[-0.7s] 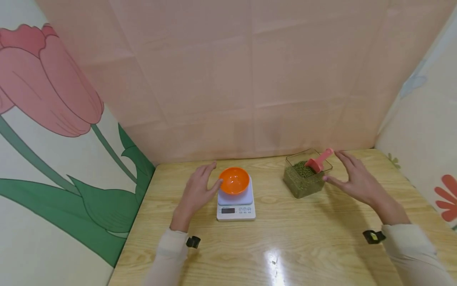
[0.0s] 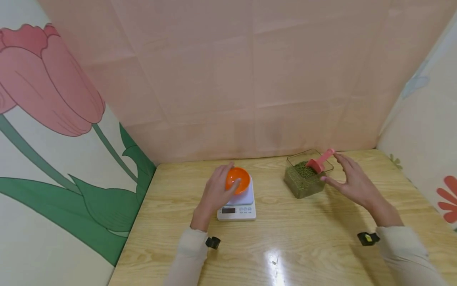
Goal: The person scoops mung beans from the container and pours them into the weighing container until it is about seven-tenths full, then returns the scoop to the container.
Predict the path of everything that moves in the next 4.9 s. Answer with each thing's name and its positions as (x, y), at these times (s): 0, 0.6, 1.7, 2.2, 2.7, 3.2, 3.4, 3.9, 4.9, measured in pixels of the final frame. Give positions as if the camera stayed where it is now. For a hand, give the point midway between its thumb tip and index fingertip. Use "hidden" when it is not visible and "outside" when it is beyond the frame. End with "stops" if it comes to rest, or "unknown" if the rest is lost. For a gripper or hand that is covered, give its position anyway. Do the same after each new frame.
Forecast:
left hand: (246, 171) (262, 172) (287, 175) (294, 176) (300, 177) (304, 178) (305, 178) (304, 178) (299, 177)
right hand: (337, 165) (335, 165) (330, 167) (330, 167) (331, 166) (331, 167) (330, 169) (329, 170) (324, 175)

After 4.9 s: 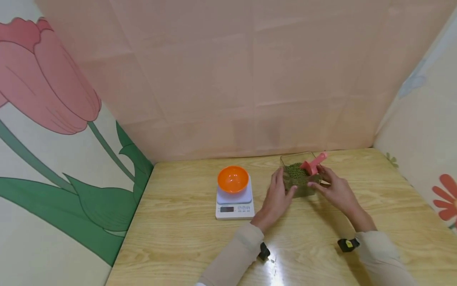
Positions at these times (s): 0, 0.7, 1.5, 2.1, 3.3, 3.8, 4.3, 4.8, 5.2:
clear container of mung beans: (299, 178) (294, 179) (288, 182) (285, 184) (280, 187) stops
pink plastic scoop: (313, 164) (308, 167) (302, 171) (298, 172) (293, 176) stops
right hand: (322, 174) (317, 176) (310, 180) (305, 184) (301, 187) (301, 187) (302, 187) (302, 185) (304, 180)

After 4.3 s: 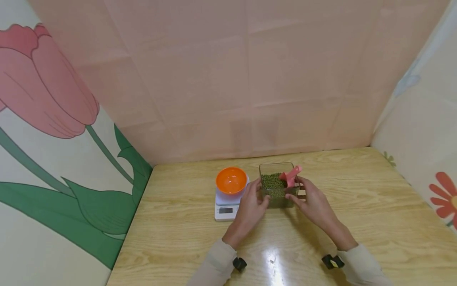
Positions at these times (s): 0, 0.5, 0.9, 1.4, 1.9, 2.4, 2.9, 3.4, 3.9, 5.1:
left hand: (273, 187) (271, 187) (268, 187) (259, 188) (246, 189) (236, 191) (228, 194) (228, 203) (235, 210) (234, 211)
right hand: (300, 187) (300, 185) (302, 180) (303, 171) (299, 167) (293, 169) (293, 173) (292, 177) (293, 181) (299, 180)

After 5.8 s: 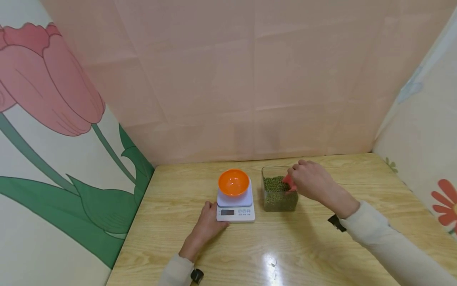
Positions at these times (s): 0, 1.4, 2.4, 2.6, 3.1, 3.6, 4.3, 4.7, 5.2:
pink plastic scoop: (290, 180) (290, 179) (286, 181) (286, 181) (285, 181) (283, 182) (283, 182) stops
right hand: (305, 180) (306, 176) (301, 179) (300, 179) (298, 179) (295, 181) (293, 181) stops

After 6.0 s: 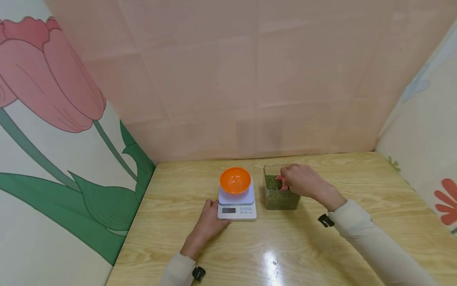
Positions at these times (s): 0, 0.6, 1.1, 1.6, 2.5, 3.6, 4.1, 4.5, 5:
pink plastic scoop: (283, 182) (284, 181) (285, 180) (285, 181) (284, 180) (284, 179) (285, 178) (287, 175) (289, 174)
right hand: (294, 184) (297, 181) (296, 181) (297, 180) (298, 178) (301, 179) (301, 179) (303, 176) (306, 175)

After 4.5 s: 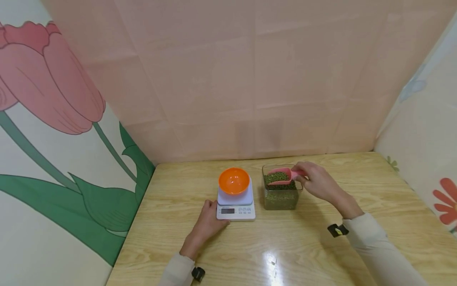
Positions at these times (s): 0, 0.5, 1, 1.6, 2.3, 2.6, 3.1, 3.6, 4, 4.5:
pink plastic scoop: (285, 176) (288, 175) (289, 172) (283, 169) (274, 168) (270, 167) (264, 167) (261, 168) (259, 168) (256, 169)
right hand: (301, 176) (304, 175) (305, 173) (301, 169) (291, 167) (286, 166) (280, 166) (276, 168) (275, 168) (272, 169)

